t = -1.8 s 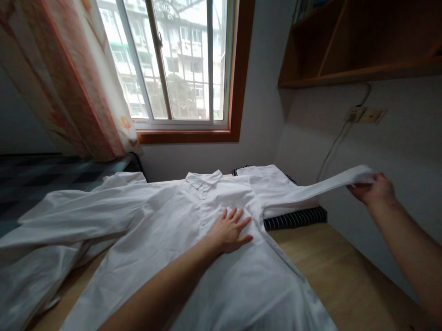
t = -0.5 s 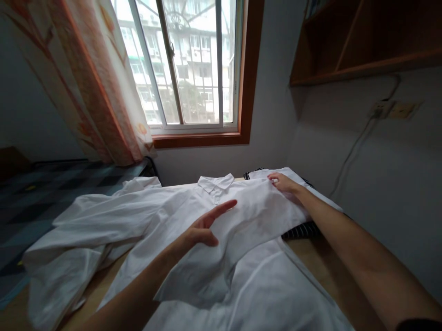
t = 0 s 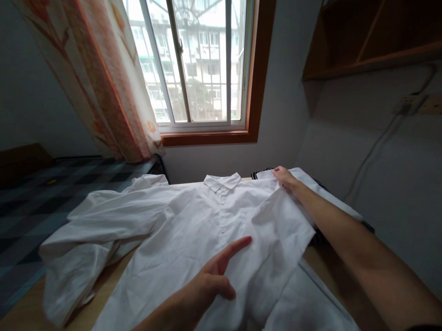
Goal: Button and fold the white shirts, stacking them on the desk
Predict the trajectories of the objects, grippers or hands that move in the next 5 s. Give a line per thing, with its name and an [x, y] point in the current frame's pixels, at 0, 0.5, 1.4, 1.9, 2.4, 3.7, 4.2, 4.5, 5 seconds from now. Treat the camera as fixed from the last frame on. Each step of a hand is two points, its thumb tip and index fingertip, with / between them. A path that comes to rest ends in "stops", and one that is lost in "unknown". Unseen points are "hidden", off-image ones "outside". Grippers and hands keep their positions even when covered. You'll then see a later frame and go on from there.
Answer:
white collared button-up shirt: [221, 246] [221, 249] [222, 249] [223, 252] [224, 251] [225, 257] [226, 252] stops
left hand: [226, 297]/[248, 237] [231, 303]/[234, 304] [217, 295]/[220, 279] [217, 275]/[219, 271] [224, 275]/[226, 251] [273, 298]/[274, 257] [252, 327]/[256, 273] outside/[254, 287] outside/[251, 293]
right hand: [271, 173]/[270, 175] [282, 187]/[275, 175] [271, 172]/[272, 175] [279, 182]/[283, 186] [297, 241]/[306, 237] [262, 214]/[260, 199] [269, 195]/[266, 195] [271, 192]/[272, 181] [265, 197]/[272, 186]

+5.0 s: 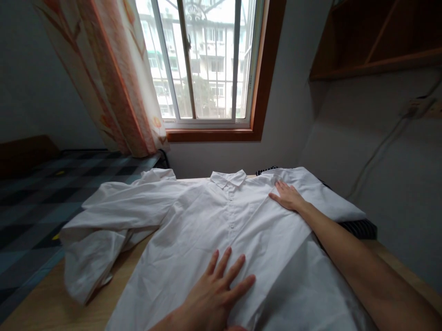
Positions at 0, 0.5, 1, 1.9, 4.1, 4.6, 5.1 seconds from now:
white collared button-up shirt: [232, 242] [231, 248] [233, 259] [230, 261] [234, 255] stops
left hand: outside/[258, 280] outside/[250, 276] [84, 220]/[67, 236] [166, 228]/[176, 205] [192, 218]/[191, 206] [213, 209]/[210, 196] [211, 211]/[209, 198]
right hand: [269, 193]/[275, 183] [265, 238]/[261, 219] [265, 238]/[262, 221] [267, 242]/[264, 231] unknown

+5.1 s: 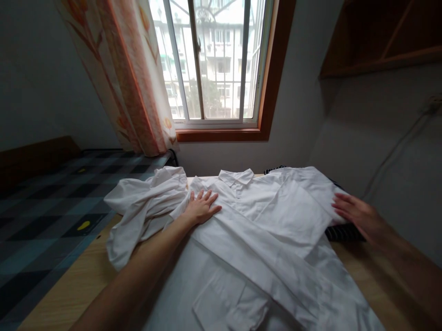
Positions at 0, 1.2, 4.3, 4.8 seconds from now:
white collared button-up shirt: [242, 246] [251, 241] [263, 256] [284, 252]
left hand: [221, 207]/[218, 195] [219, 199]/[209, 189] [205, 197]/[208, 190] [249, 200]/[249, 194]
right hand: [326, 193]/[326, 192] [271, 268]/[260, 236] outside unknown

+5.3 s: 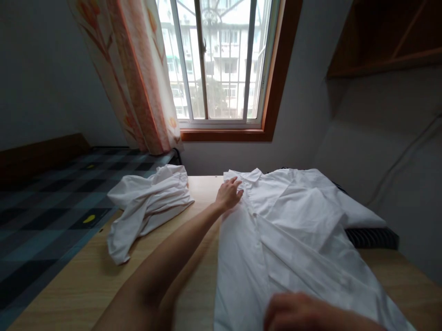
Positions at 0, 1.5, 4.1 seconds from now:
white collared button-up shirt: [280, 246] [275, 234] [273, 256]
left hand: [243, 192]/[242, 183] [235, 186]/[235, 181] [269, 255]/[271, 227]
right hand: [274, 306]/[258, 300] [238, 188]/[236, 184] [319, 214]/[323, 206]

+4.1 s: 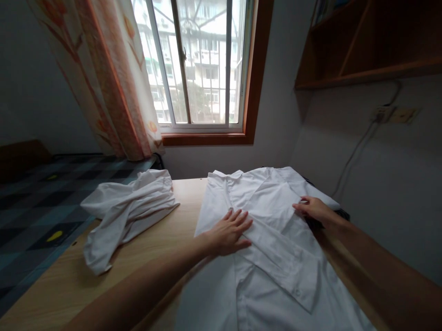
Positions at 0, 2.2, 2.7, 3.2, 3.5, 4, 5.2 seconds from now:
white collared button-up shirt: [256, 246] [180, 255] [201, 249] [201, 239] [198, 238] [199, 249] [198, 249]
left hand: [251, 245]/[253, 221] [153, 243]/[156, 227] [239, 206]/[231, 204] [269, 247]/[269, 250] [268, 227]/[261, 230] [237, 201]/[232, 206] [197, 244]/[203, 220]
right hand: [291, 204]/[296, 198] [235, 228]/[234, 214] [264, 212]/[259, 212] [258, 215]/[254, 214] [252, 207]/[253, 210] [257, 195]/[254, 195] [237, 195]/[235, 189]

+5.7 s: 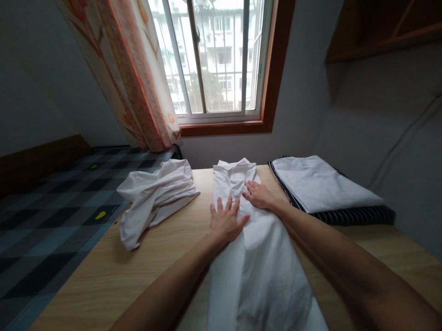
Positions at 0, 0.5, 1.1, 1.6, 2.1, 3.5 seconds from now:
white collared button-up shirt: [249, 241] [247, 234] [248, 221] [262, 230] [255, 233] [254, 219]
left hand: [248, 216]/[239, 199] [245, 193]/[242, 189] [246, 179]/[246, 172] [262, 164]/[260, 157] [252, 180]/[252, 179] [241, 162]/[241, 161]
right hand: [243, 191]/[245, 181] [250, 199]/[249, 191] [254, 261]/[254, 268] [321, 217]/[335, 235] [252, 306]/[242, 297] [262, 262]/[258, 255]

